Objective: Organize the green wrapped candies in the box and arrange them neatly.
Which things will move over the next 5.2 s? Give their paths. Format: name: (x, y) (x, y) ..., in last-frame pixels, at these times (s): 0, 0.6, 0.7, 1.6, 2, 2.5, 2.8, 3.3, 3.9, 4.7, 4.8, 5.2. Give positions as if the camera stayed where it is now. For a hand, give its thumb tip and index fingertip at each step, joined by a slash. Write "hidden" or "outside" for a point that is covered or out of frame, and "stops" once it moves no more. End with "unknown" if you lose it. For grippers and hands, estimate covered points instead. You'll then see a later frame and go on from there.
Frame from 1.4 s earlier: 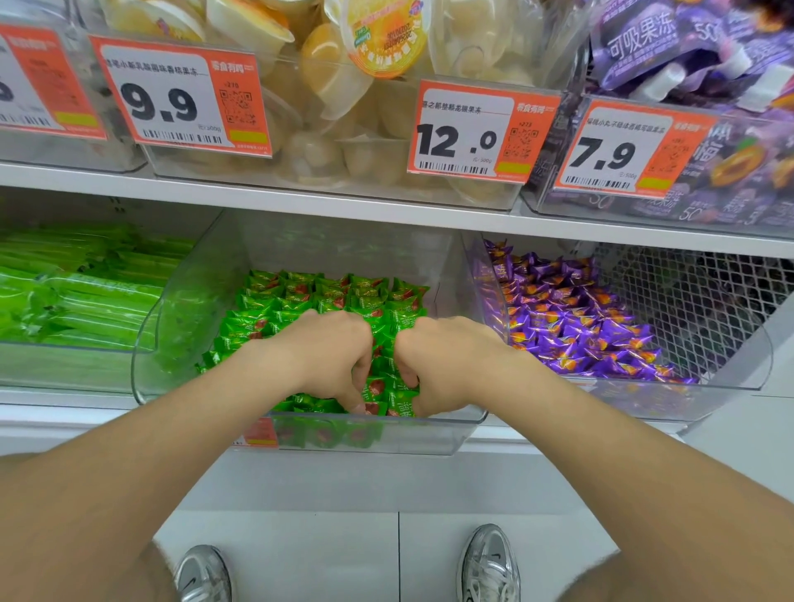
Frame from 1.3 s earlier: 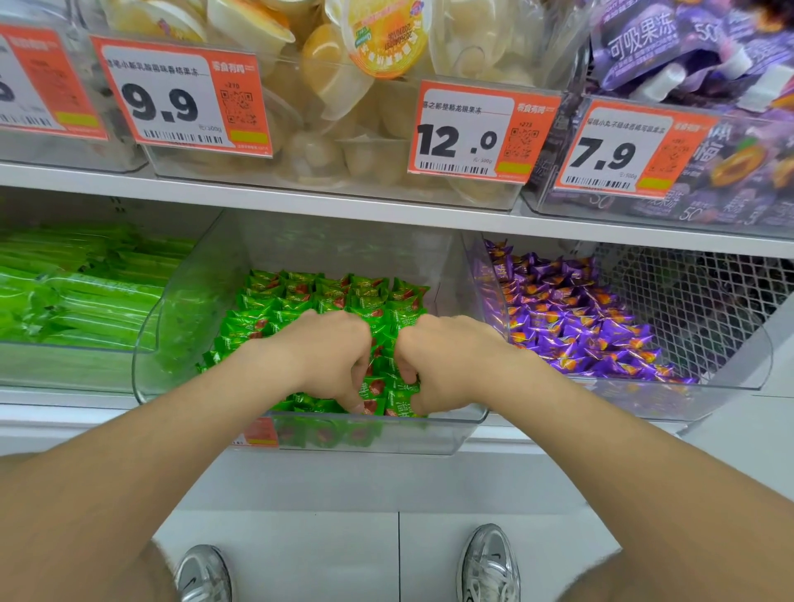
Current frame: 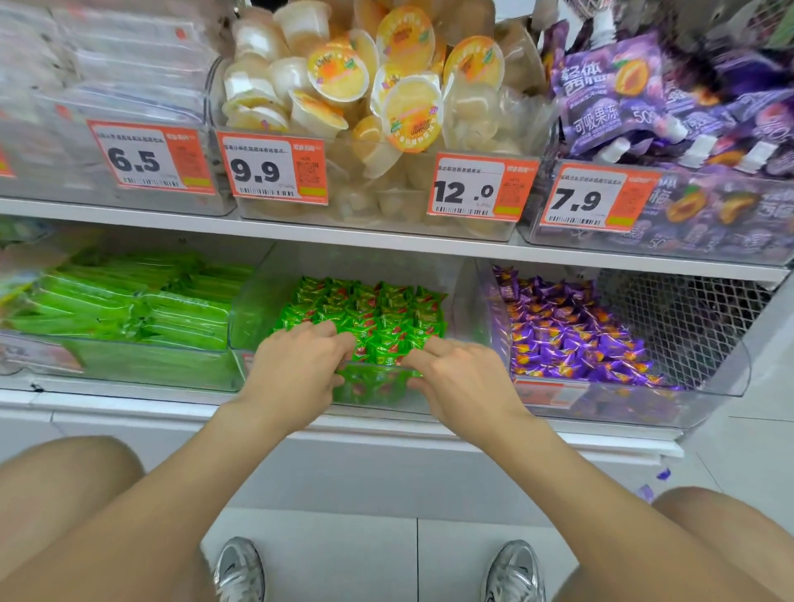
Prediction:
clear bin of purple candies: (598, 345) (598, 345) (597, 344) (581, 343) stops
left hand: (343, 374)/(342, 361) (374, 374)/(378, 354) (367, 370)/(388, 354) (347, 372)/(383, 364) (366, 344)/(360, 331) (360, 335)/(349, 314) (363, 336)/(355, 320) (355, 336)/(349, 318) (337, 338)/(347, 318) (360, 337)/(375, 323) (352, 335)/(370, 328) (322, 345)/(336, 363)
right hand: (417, 392)/(414, 373) (446, 334)/(457, 316) (474, 330)/(500, 296) (476, 326)/(474, 316) (387, 342)/(399, 304) (388, 278)/(421, 279) (383, 283)/(413, 282) (396, 285)/(418, 276) (402, 304)/(416, 286) (429, 359)/(422, 317) (437, 349)/(430, 317) (390, 364)/(392, 363)

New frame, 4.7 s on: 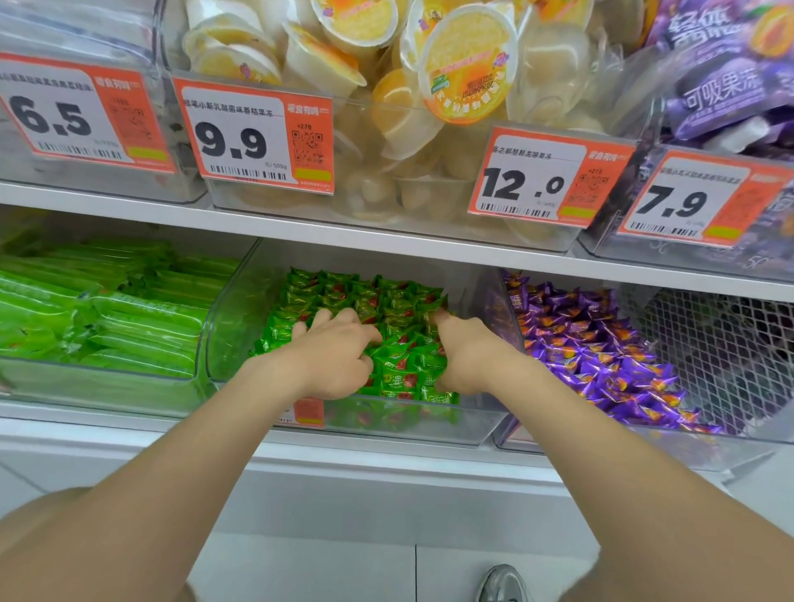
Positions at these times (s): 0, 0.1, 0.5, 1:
left hand: (364, 357)/(382, 337) (355, 354)/(375, 344) (319, 372)/(335, 393) (323, 401)/(360, 384)
right hand: (446, 384)/(436, 331) (456, 373)/(448, 332) (400, 391)/(403, 390) (404, 387)/(400, 383)

